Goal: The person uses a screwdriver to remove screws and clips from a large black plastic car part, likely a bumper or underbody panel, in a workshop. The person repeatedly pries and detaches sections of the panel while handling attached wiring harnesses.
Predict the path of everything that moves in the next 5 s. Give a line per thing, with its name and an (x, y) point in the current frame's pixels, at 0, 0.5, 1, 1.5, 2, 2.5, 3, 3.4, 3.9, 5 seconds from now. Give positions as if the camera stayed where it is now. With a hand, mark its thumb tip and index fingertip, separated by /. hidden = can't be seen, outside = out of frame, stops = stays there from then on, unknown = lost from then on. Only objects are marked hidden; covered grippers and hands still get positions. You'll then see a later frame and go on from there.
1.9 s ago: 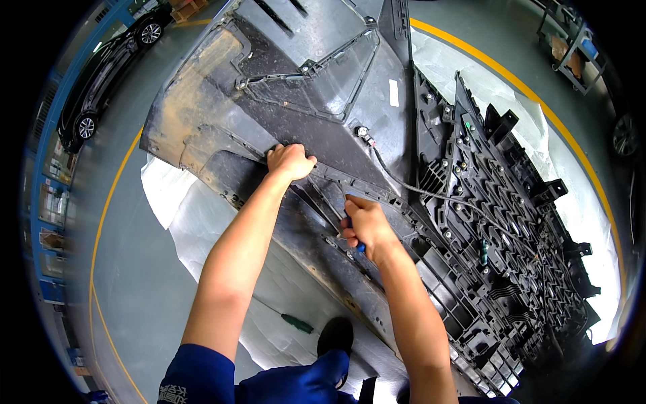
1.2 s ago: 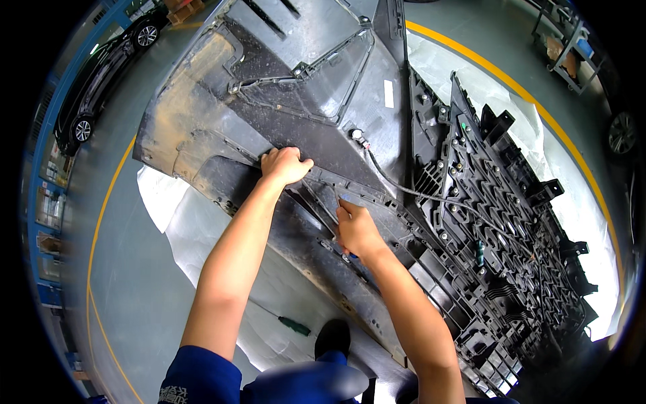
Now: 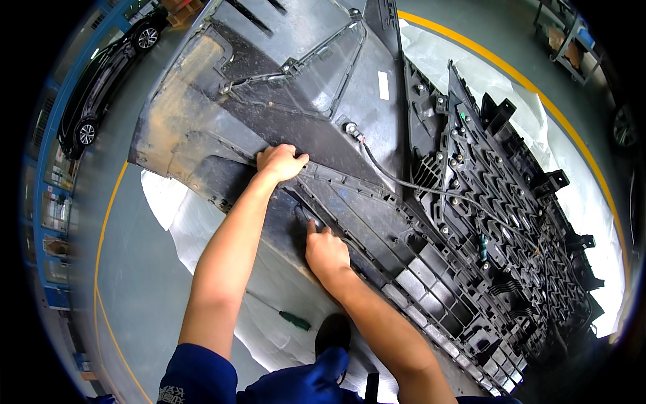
blue-handled pry screwdriver: (316, 232) (358, 225) (392, 226) (399, 219) (397, 223) (399, 222) (397, 220) (394, 220) (392, 227) (376, 239)
black plastic bumper lower grille panel: (429, 283) (437, 282) (447, 293) (426, 282) (423, 285) (426, 283) (425, 282) (424, 281) (416, 281) (424, 296)
right hand: (316, 240)/(315, 221) (356, 233)/(356, 221) (389, 226)/(387, 219) (392, 218)/(390, 216) (395, 223)/(390, 217) (395, 221)/(392, 216) (393, 217)/(391, 212) (392, 217)/(391, 215) (390, 212)/(383, 213) (372, 240)/(370, 236)

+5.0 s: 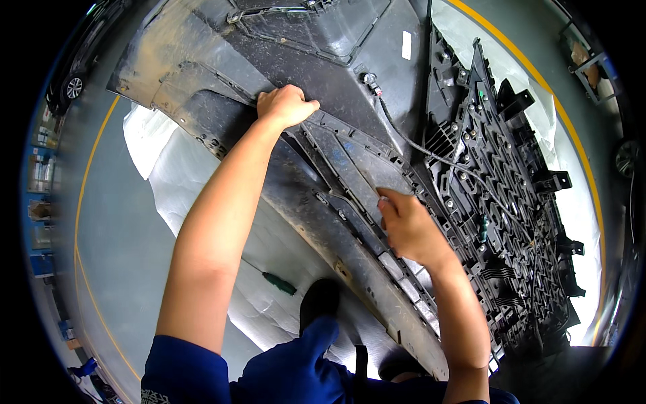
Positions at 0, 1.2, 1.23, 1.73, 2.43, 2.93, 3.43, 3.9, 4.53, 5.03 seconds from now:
blue-handled pry screwdriver: (385, 202) (357, 213) (358, 214) (418, 212) (427, 218) (424, 216) (413, 212) (417, 219) (418, 221) (386, 259)
black plastic bumper lower grille panel: (422, 271) (429, 260) (430, 261) (415, 268) (426, 269) (420, 272) (439, 278) (420, 267) (425, 272) (434, 263)
left hand: (316, 106)/(300, 106) (318, 95)/(301, 103) (317, 92)/(301, 101) (314, 97)/(298, 104) (306, 97)/(293, 106) (307, 97)/(293, 106) (309, 94)/(296, 104) (307, 95)/(294, 106) (304, 96)/(296, 104) (310, 90)/(297, 100)
right hand: (381, 203)/(376, 198) (353, 226)/(356, 207) (351, 223)/(356, 206) (411, 212)/(416, 197) (427, 209)/(420, 202) (421, 215)/(419, 208) (409, 211)/(412, 201) (416, 203)/(408, 199) (407, 212)/(405, 207) (381, 258)/(380, 248)

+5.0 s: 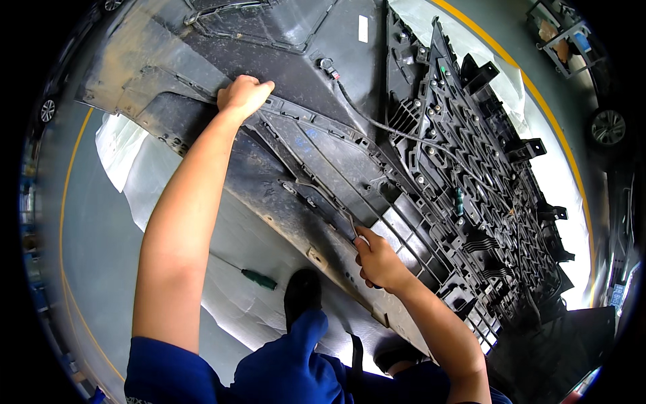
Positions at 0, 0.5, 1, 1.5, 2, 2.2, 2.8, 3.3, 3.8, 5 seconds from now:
blue-handled pry screwdriver: (361, 242) (362, 243) (364, 245) (360, 242) (361, 246) (358, 243) (357, 238) (322, 232) (316, 232) (422, 214)
right hand: (356, 242)/(354, 232) (358, 242)/(358, 233) (361, 239)/(359, 231) (356, 238)/(354, 230) (358, 239)/(357, 229) (352, 236)/(353, 226) (350, 241)/(352, 230) (332, 242)/(331, 228) (316, 234)/(315, 221) (415, 215)/(420, 200)

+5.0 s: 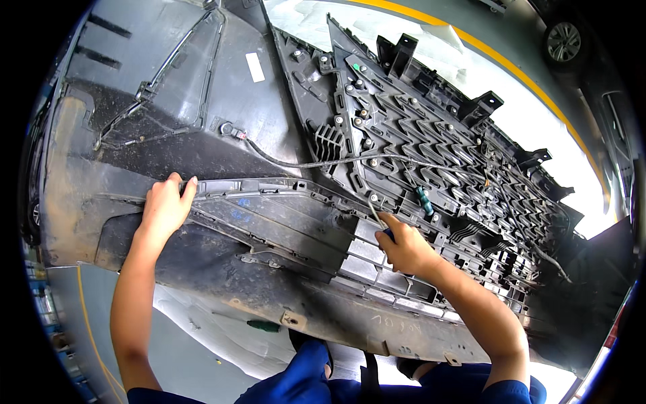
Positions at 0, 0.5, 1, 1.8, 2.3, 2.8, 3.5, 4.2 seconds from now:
blue-handled pry screwdriver: (387, 231) (397, 235) (395, 248) (376, 252) (389, 255) (385, 323) (381, 313) (441, 268)
black plastic bumper lower grille panel: (378, 261) (381, 258) (380, 260) (414, 265) (381, 263) (392, 265) (389, 271) (405, 269)
right hand: (378, 237)/(380, 216) (389, 235)/(383, 223) (390, 248)/(382, 239) (366, 249)/(369, 237) (384, 262)/(385, 240) (379, 322)/(379, 301) (374, 315)/(375, 286) (430, 268)/(432, 254)

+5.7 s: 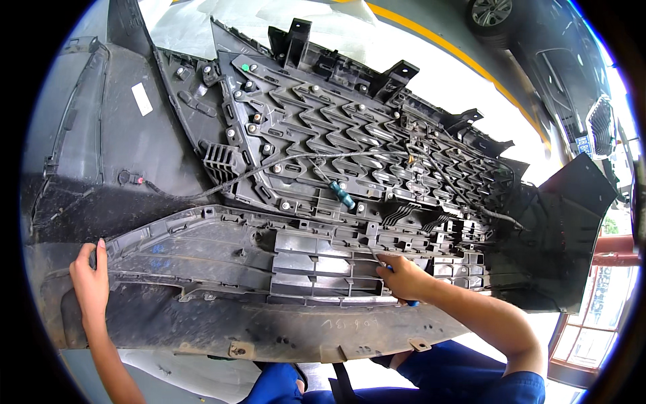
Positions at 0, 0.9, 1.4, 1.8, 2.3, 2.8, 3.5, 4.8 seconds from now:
blue-handled pry screwdriver: (389, 268) (372, 281) (379, 287) (375, 322) (431, 300) (432, 274) (421, 270) (423, 275)
black plastic bumper lower grille panel: (353, 271) (347, 273) (345, 275) (349, 272) (358, 271) (363, 271) (364, 273) (369, 268)
left hand: (98, 241)/(95, 255) (106, 250)/(93, 245) (101, 245)/(90, 246) (92, 231)/(85, 237) (107, 241)/(91, 232) (184, 257)/(172, 229) (315, 307)/(310, 272) (321, 299)/(320, 270)
right hand: (378, 270)/(375, 263) (362, 271)/(358, 272) (368, 289)/(372, 267) (372, 331)/(367, 310) (429, 309)/(433, 298) (431, 281)/(430, 268) (422, 273)/(414, 270) (416, 275)/(410, 276)

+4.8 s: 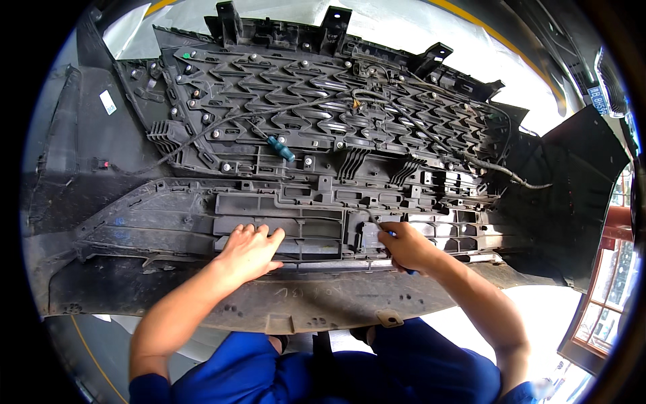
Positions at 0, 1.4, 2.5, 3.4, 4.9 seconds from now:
blue-handled pry screwdriver: (390, 234) (425, 229) (419, 244) (382, 287) (421, 281)
right hand: (379, 234)/(377, 237) (423, 231)/(415, 222) (413, 236)/(408, 230) (379, 291)/(375, 280) (418, 284)/(413, 273)

